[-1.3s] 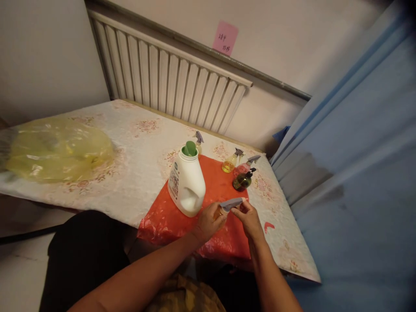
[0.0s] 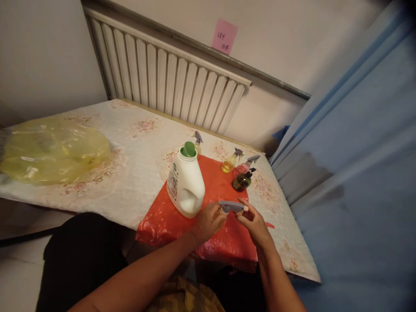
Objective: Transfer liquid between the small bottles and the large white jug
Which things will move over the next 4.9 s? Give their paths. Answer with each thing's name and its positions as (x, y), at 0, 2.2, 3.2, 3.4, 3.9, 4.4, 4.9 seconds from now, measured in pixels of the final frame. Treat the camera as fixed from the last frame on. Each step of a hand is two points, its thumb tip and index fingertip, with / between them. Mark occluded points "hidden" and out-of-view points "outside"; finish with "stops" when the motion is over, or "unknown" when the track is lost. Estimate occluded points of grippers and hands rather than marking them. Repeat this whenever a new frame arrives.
right hand: (237, 214)/(238, 200) (228, 214)/(225, 200) (220, 214)/(226, 210) (221, 215)/(226, 211) (224, 215)/(224, 204) (223, 213)/(226, 210) (226, 213)/(222, 208)

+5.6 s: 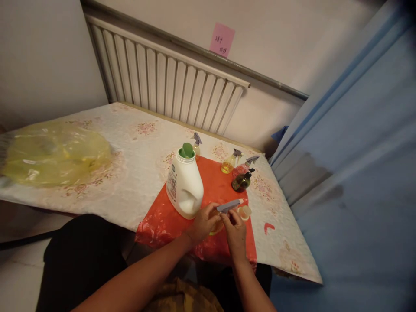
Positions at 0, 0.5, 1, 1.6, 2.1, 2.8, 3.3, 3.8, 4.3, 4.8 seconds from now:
right hand: (223, 214)/(222, 214) (236, 213)/(241, 204) (232, 212)/(232, 216) (230, 215)/(229, 217) (234, 218)/(230, 207) (222, 216)/(222, 212) stops

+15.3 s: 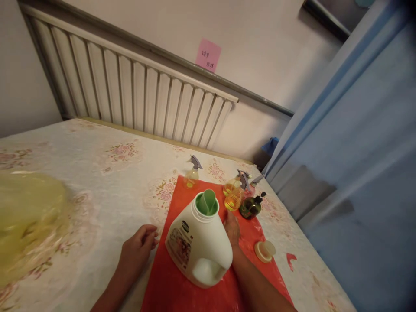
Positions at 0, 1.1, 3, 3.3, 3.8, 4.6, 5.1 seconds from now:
empty yellowish spray bottle: (191, 178) (191, 178) (253, 302) outside outside outside outside
grey trigger spray head with tube: (196, 162) (196, 162) (301, 264) (305, 277) (315, 311) (309, 295) (318, 302)

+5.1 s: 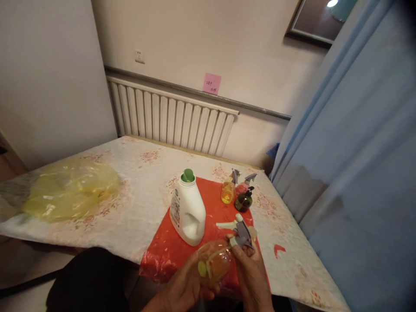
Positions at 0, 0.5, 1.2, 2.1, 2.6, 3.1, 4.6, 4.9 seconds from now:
empty yellowish spray bottle: (214, 263) (211, 260) (206, 264) (179, 266) (169, 261) (169, 261) (179, 264) (158, 241)
grey trigger spray head with tube: (242, 232) (241, 232) (237, 223) (238, 201) (227, 208) (218, 215) (212, 213) (212, 213)
left hand: (203, 252)/(218, 250) (206, 263)/(215, 244) (194, 247)/(213, 249) (173, 254)/(187, 252) (163, 252)/(176, 247) (162, 252)/(176, 249) (171, 287)/(189, 241) (154, 258)/(173, 222)
right hand: (233, 242)/(238, 225) (233, 242)/(238, 226) (235, 236)/(237, 226) (237, 206)/(240, 206) unknown

